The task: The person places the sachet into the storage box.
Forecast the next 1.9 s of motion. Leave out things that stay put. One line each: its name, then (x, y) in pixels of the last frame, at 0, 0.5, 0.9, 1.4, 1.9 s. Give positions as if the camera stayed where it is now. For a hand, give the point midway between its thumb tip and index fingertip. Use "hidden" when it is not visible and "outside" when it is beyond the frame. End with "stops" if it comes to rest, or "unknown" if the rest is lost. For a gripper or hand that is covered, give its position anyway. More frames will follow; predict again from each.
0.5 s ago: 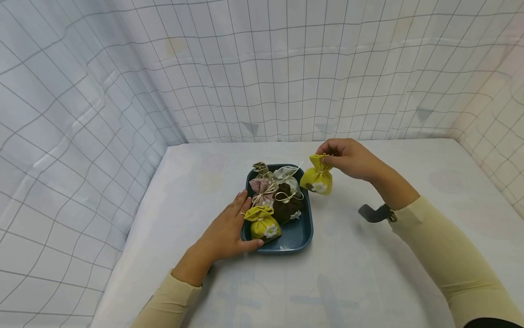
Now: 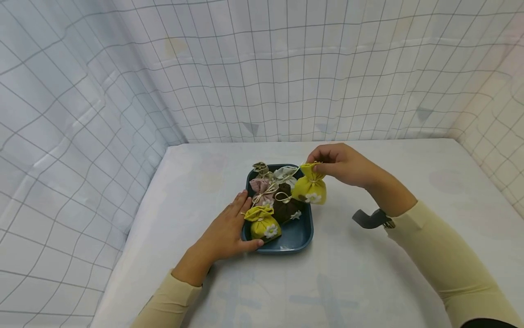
yellow drawstring sachet: (309, 187) (301, 200) (299, 209) (293, 225) (290, 235)
right hand: (303, 168) (291, 181) (287, 192) (280, 208) (279, 222)

